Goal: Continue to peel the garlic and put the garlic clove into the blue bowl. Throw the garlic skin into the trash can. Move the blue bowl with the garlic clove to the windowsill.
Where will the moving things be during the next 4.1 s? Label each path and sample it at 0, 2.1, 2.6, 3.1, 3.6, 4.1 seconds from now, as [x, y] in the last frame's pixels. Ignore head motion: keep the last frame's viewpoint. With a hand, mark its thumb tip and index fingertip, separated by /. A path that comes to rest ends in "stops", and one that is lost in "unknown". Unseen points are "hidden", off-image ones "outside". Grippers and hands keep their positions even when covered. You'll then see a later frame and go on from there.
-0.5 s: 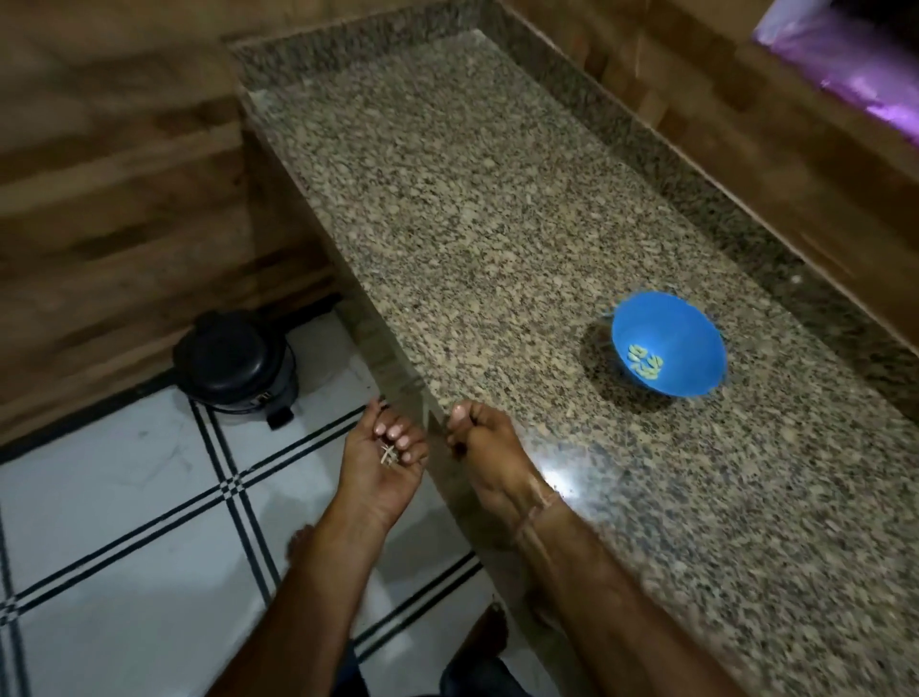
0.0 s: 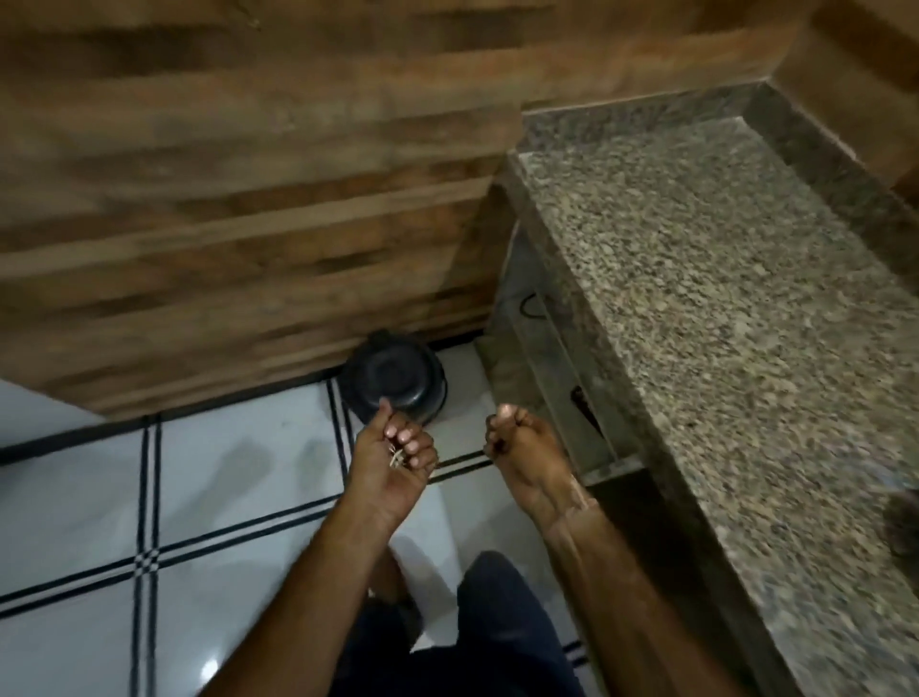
left hand: [394, 399]/[394, 435] [392, 336]/[410, 341] [412, 357]/[407, 359] [715, 513]/[699, 468] outside [884, 608]/[894, 616]

